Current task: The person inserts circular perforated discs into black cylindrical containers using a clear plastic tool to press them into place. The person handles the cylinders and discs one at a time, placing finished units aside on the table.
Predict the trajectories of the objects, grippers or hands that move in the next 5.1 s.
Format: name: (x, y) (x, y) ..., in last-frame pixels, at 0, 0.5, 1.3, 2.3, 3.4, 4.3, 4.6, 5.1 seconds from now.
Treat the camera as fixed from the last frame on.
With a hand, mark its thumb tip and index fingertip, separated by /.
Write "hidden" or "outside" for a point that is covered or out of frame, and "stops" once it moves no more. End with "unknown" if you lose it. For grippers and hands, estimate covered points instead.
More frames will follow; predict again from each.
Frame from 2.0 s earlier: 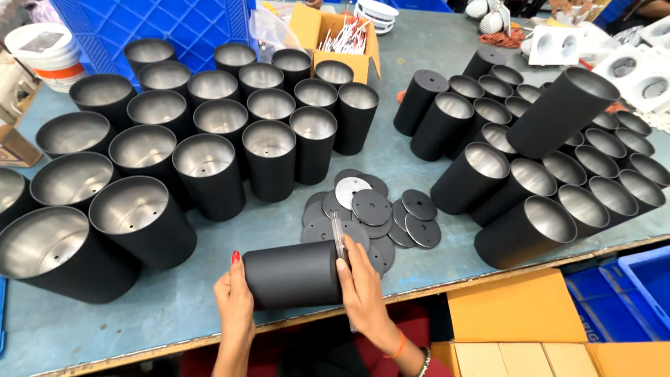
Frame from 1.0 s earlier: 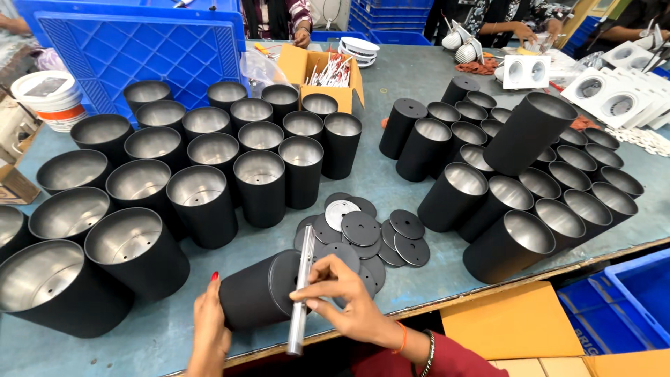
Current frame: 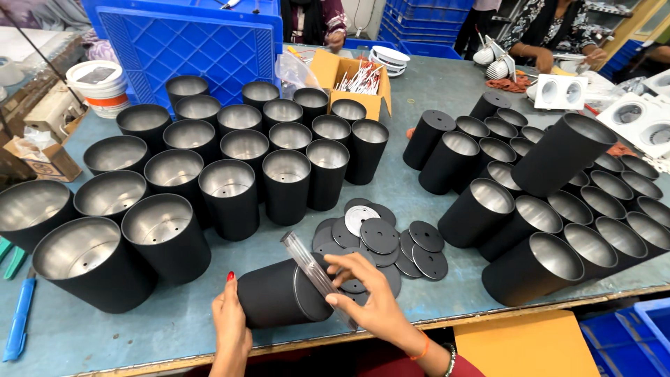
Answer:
black metal cylinder: (283, 294) (287, 289) (301, 288) (274, 283) (272, 287) (274, 292) (276, 296) (284, 301)
clear plastic bar tool: (317, 278) (326, 291) (355, 283) (331, 261) (390, 234) (437, 230) stops
black perforated disc: (313, 290) (323, 284) (346, 278) (320, 260) (388, 238) (399, 241) stops
left hand: (232, 280)/(252, 290) (233, 276)/(249, 295) (245, 284)/(269, 299) (221, 287)/(244, 291) (215, 294)/(239, 292) (217, 296)/(240, 295) (217, 297)/(239, 297) (221, 297)/(245, 306)
right hand: (334, 299)/(326, 271) (345, 286)/(324, 277) (355, 283)/(355, 252) (347, 292)/(328, 271) (389, 256)/(386, 238) (432, 255)/(426, 241) stops

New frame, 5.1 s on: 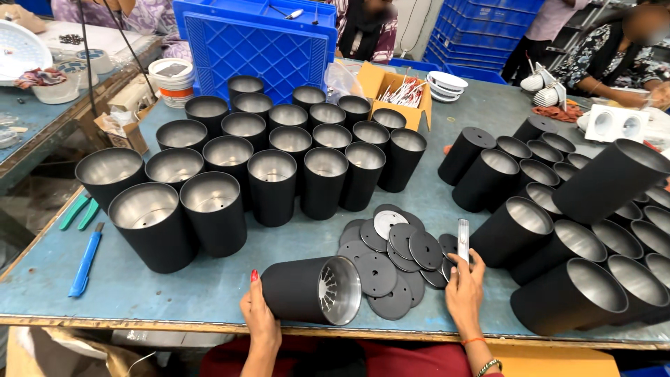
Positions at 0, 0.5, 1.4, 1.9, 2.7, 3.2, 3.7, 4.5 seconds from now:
black metal cylinder: (309, 290) (310, 294) (311, 282) (309, 283) (308, 283) (307, 283) (306, 283) (294, 284)
left hand: (253, 277)/(274, 290) (255, 283)/(276, 289) (257, 275)/(274, 286) (256, 277)/(273, 281) (254, 275)/(274, 281) (253, 275)/(273, 282) (253, 274)/(273, 279) (242, 272)/(257, 274)

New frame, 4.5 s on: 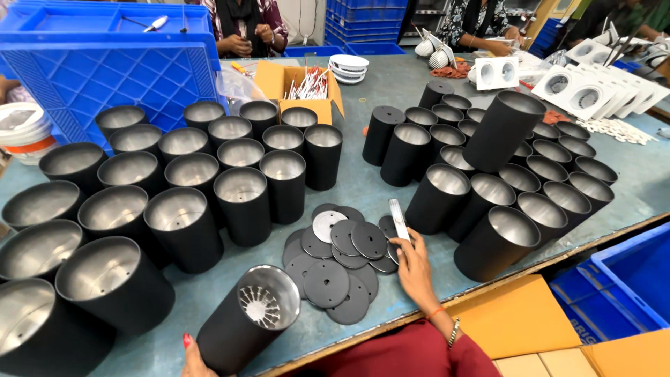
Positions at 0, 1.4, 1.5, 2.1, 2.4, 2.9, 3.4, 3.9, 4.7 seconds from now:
black metal cylinder: (247, 319) (260, 320) (240, 327) (214, 280) (208, 278) (207, 278) stops
left hand: (182, 332)/(202, 325) (194, 347)/(212, 328) (173, 350)/(188, 335) (237, 288)/(231, 271) (240, 278)/(232, 268) (242, 272)/(231, 273) (237, 272)/(220, 277) (236, 273)/(219, 277) (288, 256)/(275, 245)

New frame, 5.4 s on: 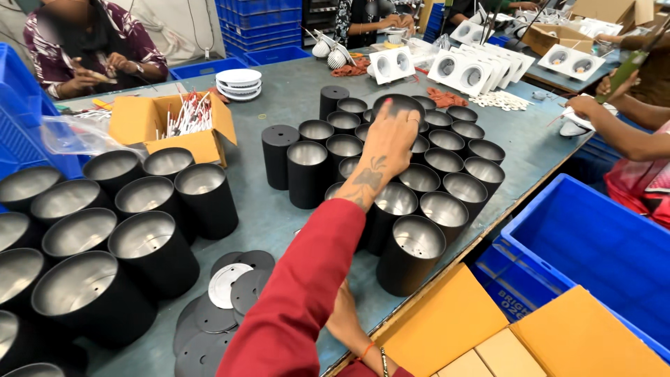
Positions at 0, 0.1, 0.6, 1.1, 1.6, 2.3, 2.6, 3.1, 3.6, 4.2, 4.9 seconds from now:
black metal cylinder: (398, 117) (395, 138) (282, 259) outside outside outside outside outside outside outside outside
clear plastic bar tool: hidden hidden hidden (305, 267) (175, 324) outside (122, 370) outside outside outside outside
left hand: (409, 160)/(411, 130) (406, 166)/(405, 157) (239, 286)/(244, 280) outside outside outside outside outside outside outside outside
right hand: (315, 297)/(317, 275) (320, 297)/(316, 278) (308, 291)/(309, 274) (324, 283)/(321, 271) (207, 357)/(194, 336) outside outside/(156, 376) outside outside outside outside

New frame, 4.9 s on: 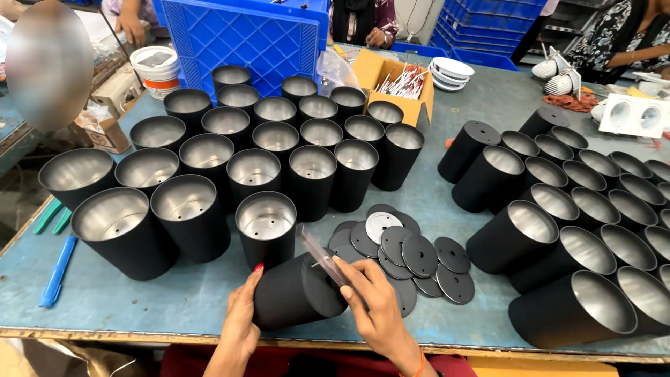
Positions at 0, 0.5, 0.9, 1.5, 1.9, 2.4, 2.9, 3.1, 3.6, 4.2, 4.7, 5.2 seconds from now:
black metal cylinder: (296, 291) (296, 297) (297, 295) (290, 302) (280, 304) (279, 304) (295, 301) (311, 299) (311, 303) (301, 310) (285, 292) (289, 289)
clear plastic bar tool: (328, 262) (331, 268) (337, 258) (328, 270) (286, 317) (278, 342) (335, 310) (363, 288) (364, 306) (348, 296) (321, 297) (326, 283)
black perforated disc: (325, 284) (337, 295) (342, 288) hidden hidden hidden (333, 291) hidden hidden hidden (309, 292) (314, 286)
left hand: (257, 271)/(272, 277) (261, 274)/(273, 274) (260, 292)/(258, 277) (253, 277)/(266, 277) (257, 296)/(254, 278) (249, 280)/(266, 285) (247, 298)/(269, 295) (259, 305)/(274, 297) (256, 303)/(276, 296) (247, 296)/(268, 297) (236, 276)/(256, 278) (231, 282)/(254, 285)
right hand: (345, 288)/(337, 259) (338, 289)/(340, 259) (344, 281)/(348, 252) (327, 298)/(340, 264) (310, 327)/(303, 300) (305, 333)/(282, 314) (337, 284)/(333, 273) (361, 276)/(360, 258) (362, 292)/(358, 292) (351, 313)/(350, 284) (330, 326)/(309, 318) (330, 313)/(321, 268)

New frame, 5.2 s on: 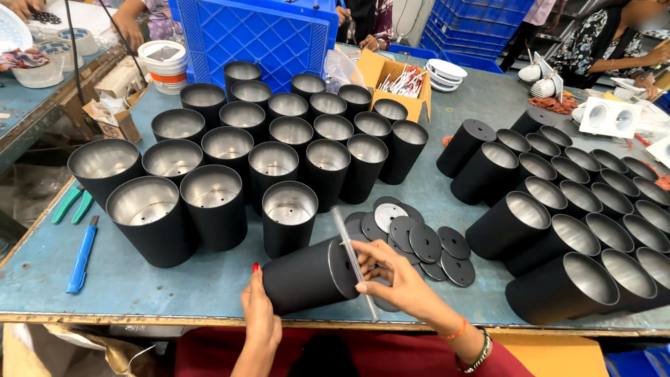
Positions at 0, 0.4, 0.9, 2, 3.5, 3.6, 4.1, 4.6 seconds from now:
black metal cylinder: (310, 275) (310, 278) (314, 278) (313, 277) (447, 156) (456, 161) (445, 139) (435, 130)
clear plastic bar tool: (355, 264) (359, 276) (366, 269) (381, 273) (382, 222) (384, 224) hidden hidden
black perforated disc: (343, 267) (349, 270) (356, 270) (370, 274) (420, 243) (422, 243) (415, 242) (415, 242)
left hand: (256, 269)/(277, 272) (258, 272)/(279, 275) (258, 272)/(278, 272) (254, 264)/(262, 264) (447, 165)/(433, 146) (457, 187)/(455, 169) (442, 151)/(446, 149) (474, 146)/(488, 136)
right hand: (360, 291)/(350, 250) (364, 268)/(354, 264) (363, 275)/(356, 245) (384, 272)/(376, 255) (402, 255)/(398, 220) (401, 256)/(396, 221) (383, 255)/(384, 238) (382, 264)/(386, 241)

